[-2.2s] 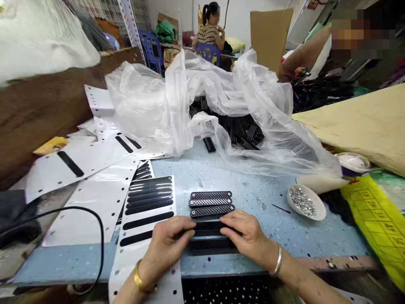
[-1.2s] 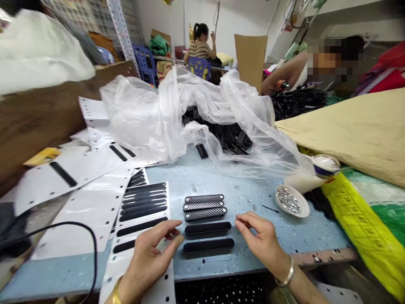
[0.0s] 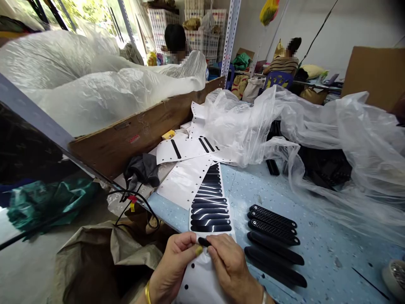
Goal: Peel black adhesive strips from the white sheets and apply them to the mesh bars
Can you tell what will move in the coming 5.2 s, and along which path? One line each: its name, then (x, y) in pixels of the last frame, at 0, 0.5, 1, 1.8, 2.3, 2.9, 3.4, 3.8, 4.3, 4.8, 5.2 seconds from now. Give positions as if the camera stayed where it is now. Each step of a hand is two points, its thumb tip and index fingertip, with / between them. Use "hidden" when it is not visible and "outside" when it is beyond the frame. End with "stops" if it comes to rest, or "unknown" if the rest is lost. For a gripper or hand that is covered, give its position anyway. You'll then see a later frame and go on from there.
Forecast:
black mesh bar: (273, 233) (273, 233) (273, 233) (273, 233) (272, 224) (274, 224) (268, 224) stops
white sheet of black strips: (209, 241) (218, 243) (225, 207) stops
black adhesive strip: (205, 242) (239, 225) (269, 251) (306, 230) (292, 231) (292, 228) (273, 220) stops
left hand: (206, 248)/(206, 251) (206, 244)/(208, 244) (257, 249)/(250, 253) (255, 215)/(250, 216) (255, 212)/(256, 213) (256, 215)/(259, 215) (255, 216)/(260, 217) stops
right hand: (212, 250)/(203, 242) (243, 218)/(234, 225) (270, 254)/(263, 243) (318, 245)/(312, 243) (303, 241)/(299, 239) (304, 236)/(299, 235) (291, 232)/(284, 228) (290, 231)/(283, 227) (288, 230)/(281, 228) (287, 229)/(282, 228) (287, 228)/(281, 224)

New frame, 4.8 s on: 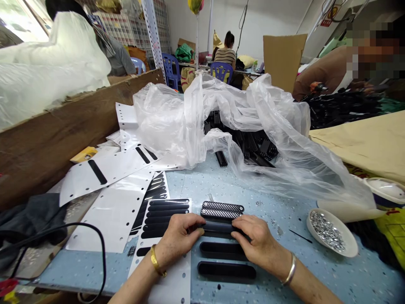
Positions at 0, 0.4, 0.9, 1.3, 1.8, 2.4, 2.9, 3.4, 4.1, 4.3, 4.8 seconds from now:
white sheet of black strips: (159, 242) (159, 242) (159, 242) (159, 242) (159, 242) (159, 242) (159, 242) (151, 274) (152, 289) (156, 261) (156, 232)
black adhesive strip: (218, 227) (219, 227) (219, 226) (219, 226) (220, 226) (223, 226) (227, 228) hidden hidden hidden hidden
black adhesive strip: (144, 251) (144, 251) (144, 251) (144, 251) (144, 251) (144, 251) (144, 251) (144, 251) (161, 270) (225, 224) (220, 236)
left hand: (201, 229)/(208, 227) (202, 228)/(209, 228) (203, 227)/(209, 227) (203, 227)/(209, 227) (204, 227)/(209, 228) (203, 226)/(209, 228) (192, 234)/(195, 224) outside outside/(125, 301) (135, 240)/(145, 227) (192, 229)/(191, 227)
right hand: (234, 230)/(230, 231) (234, 229)/(229, 227) (235, 231)/(229, 229) (235, 232)/(230, 230) (234, 230)/(231, 226) (240, 233)/(235, 223) (256, 244)/(247, 240) outside (156, 267)/(153, 268) (215, 224)/(217, 211) (219, 242)/(214, 231)

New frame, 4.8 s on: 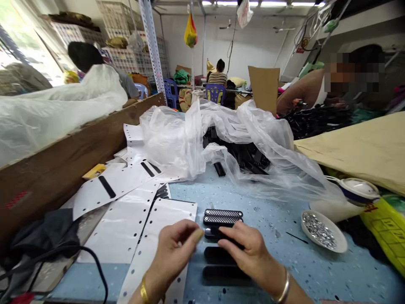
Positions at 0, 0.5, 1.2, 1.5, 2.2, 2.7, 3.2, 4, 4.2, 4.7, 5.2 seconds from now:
black adhesive strip: (223, 237) (221, 228) (237, 236) (235, 221) (222, 224) stops
left hand: (198, 230)/(197, 229) (212, 221)/(211, 231) (209, 228)/(208, 235) (206, 220)/(207, 215) (208, 225)/(214, 221) (207, 224)/(213, 222) (207, 225)/(213, 221) (208, 223)/(214, 223) stops
right hand: (222, 241)/(217, 232) (239, 231)/(233, 226) (247, 236)/(243, 235) (245, 223)/(242, 221) (237, 224)/(233, 221) (236, 224)/(232, 222) (235, 224)/(231, 223) (236, 223)/(231, 219) (235, 223)/(231, 219) (250, 218)/(246, 221) (240, 216)/(244, 227)

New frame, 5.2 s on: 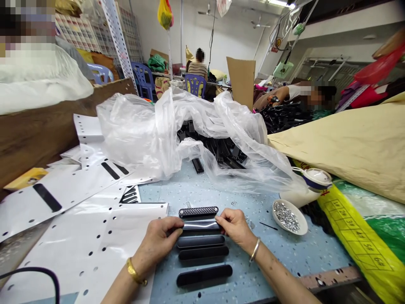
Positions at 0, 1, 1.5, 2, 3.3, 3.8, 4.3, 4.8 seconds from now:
white sheet of black strips: (127, 249) outside outside outside (86, 200) (94, 174) stops
black adhesive strip: hidden (84, 296) outside outside (207, 245) (197, 267) (203, 247) (209, 219)
left hand: (181, 228)/(186, 230) outside outside outside (40, 221)/(37, 223) (193, 264)/(188, 276) (188, 237)/(187, 248) (184, 227)/(186, 227)
right hand: (216, 215)/(220, 226) (131, 294)/(105, 296) outside outside (210, 256)/(209, 253) (201, 284)/(198, 268) (227, 256)/(218, 247) (220, 225)/(215, 223)

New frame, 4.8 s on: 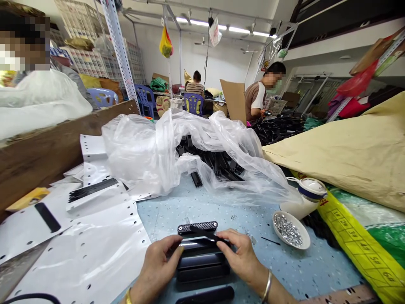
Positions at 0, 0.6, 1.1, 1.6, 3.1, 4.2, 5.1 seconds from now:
black adhesive strip: (209, 235) (197, 227) (194, 229) (195, 229) (194, 228) (197, 228) (203, 226)
left hand: (184, 245)/(186, 245) (180, 235)/(181, 222) (181, 234)/(183, 229) (182, 234)/(184, 229) (182, 226)/(183, 228) (183, 225)/(184, 227) (200, 233)/(201, 228)
right hand: (220, 241)/(215, 239) (213, 227)/(207, 224) (209, 228)/(204, 225) (208, 229)/(203, 228) (208, 228)/(203, 225) (212, 229)/(208, 222) (211, 228)/(212, 225)

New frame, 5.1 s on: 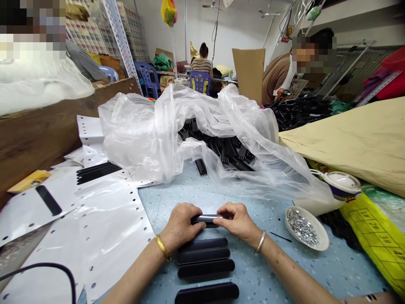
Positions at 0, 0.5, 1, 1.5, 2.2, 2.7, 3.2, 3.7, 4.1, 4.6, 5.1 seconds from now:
black mesh bar: (207, 295) (207, 295) (207, 295) (207, 295) (207, 295) (207, 295) (209, 292) (209, 302) (206, 297) (207, 299) (203, 279)
black mesh bar: (206, 269) (206, 269) (206, 269) (206, 269) (206, 269) (206, 269) (202, 271) (207, 282) (207, 280) (209, 282) (201, 265)
black mesh bar: (203, 256) (203, 256) (203, 256) (203, 256) (205, 263) (203, 268) (206, 266) (207, 271) (206, 268) (207, 266) (199, 245)
black mesh bar: (203, 245) (203, 245) (203, 245) (203, 245) (204, 249) (202, 251) (206, 249) (206, 257) (207, 254) (207, 255) (201, 233)
black mesh bar: (206, 220) (205, 220) (206, 222) (203, 223) (204, 238) (201, 241) (206, 241) (208, 246) (209, 243) (207, 243) (200, 218)
left hand: (203, 224)/(204, 220) (203, 224)/(202, 221) (203, 224)/(203, 221) (199, 222)/(205, 210) (193, 255)/(197, 235) (190, 252)/(200, 235) outside/(192, 239) outside/(193, 248) outside/(191, 244) (181, 302)/(192, 246) (181, 226)/(184, 268)
right hand: (214, 220)/(216, 216) (215, 215)/(218, 221) (217, 204)/(217, 216) (208, 211)/(211, 219) (209, 243)/(207, 233) (203, 247)/(204, 231) (217, 276)/(219, 234) outside/(227, 255) outside/(230, 232) (237, 302)/(226, 246) (218, 216)/(228, 255)

